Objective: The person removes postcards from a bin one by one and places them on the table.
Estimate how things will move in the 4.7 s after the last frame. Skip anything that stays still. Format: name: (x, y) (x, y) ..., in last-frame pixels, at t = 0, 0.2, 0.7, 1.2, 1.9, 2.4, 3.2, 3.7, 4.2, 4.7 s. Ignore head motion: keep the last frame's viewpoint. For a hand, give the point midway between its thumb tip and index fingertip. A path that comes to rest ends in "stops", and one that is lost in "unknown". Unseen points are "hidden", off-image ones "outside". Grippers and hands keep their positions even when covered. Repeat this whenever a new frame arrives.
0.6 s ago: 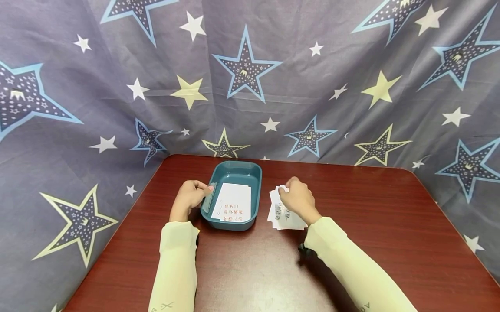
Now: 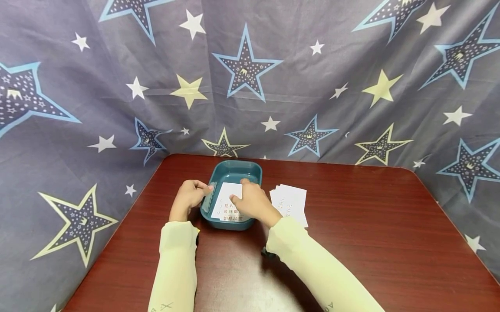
white postcard with large red writing: (229, 202) (229, 202) (228, 197) (227, 198) (227, 197) (228, 196) (249, 181) (279, 176) (292, 190) (288, 202)
right hand: (230, 186) (228, 190) (228, 197) (229, 198) (228, 200) (231, 188) (252, 172) (283, 170) (295, 183) (295, 199)

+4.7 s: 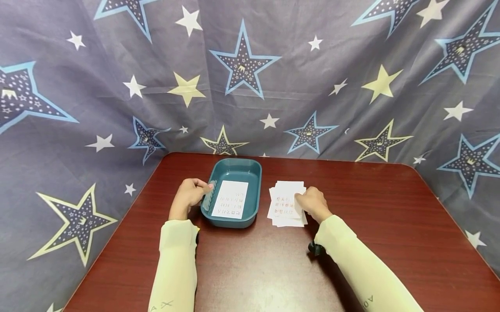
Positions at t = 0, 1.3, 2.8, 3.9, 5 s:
white postcard with rows of small writing: (230, 199) (230, 199) (226, 198) (226, 193) (262, 182)
right hand: (295, 197) (242, 180) (231, 188) (231, 191) (265, 180)

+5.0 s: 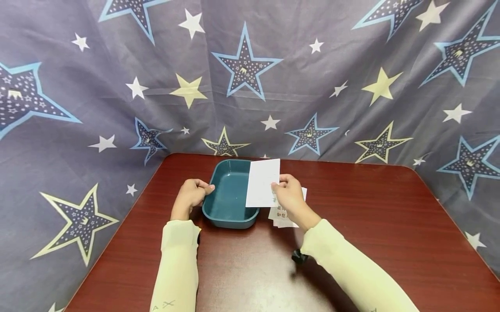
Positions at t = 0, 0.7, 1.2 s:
white postcard with rows of small writing: (263, 183) (292, 193) (293, 201)
right hand: (266, 181) (294, 191) (296, 200)

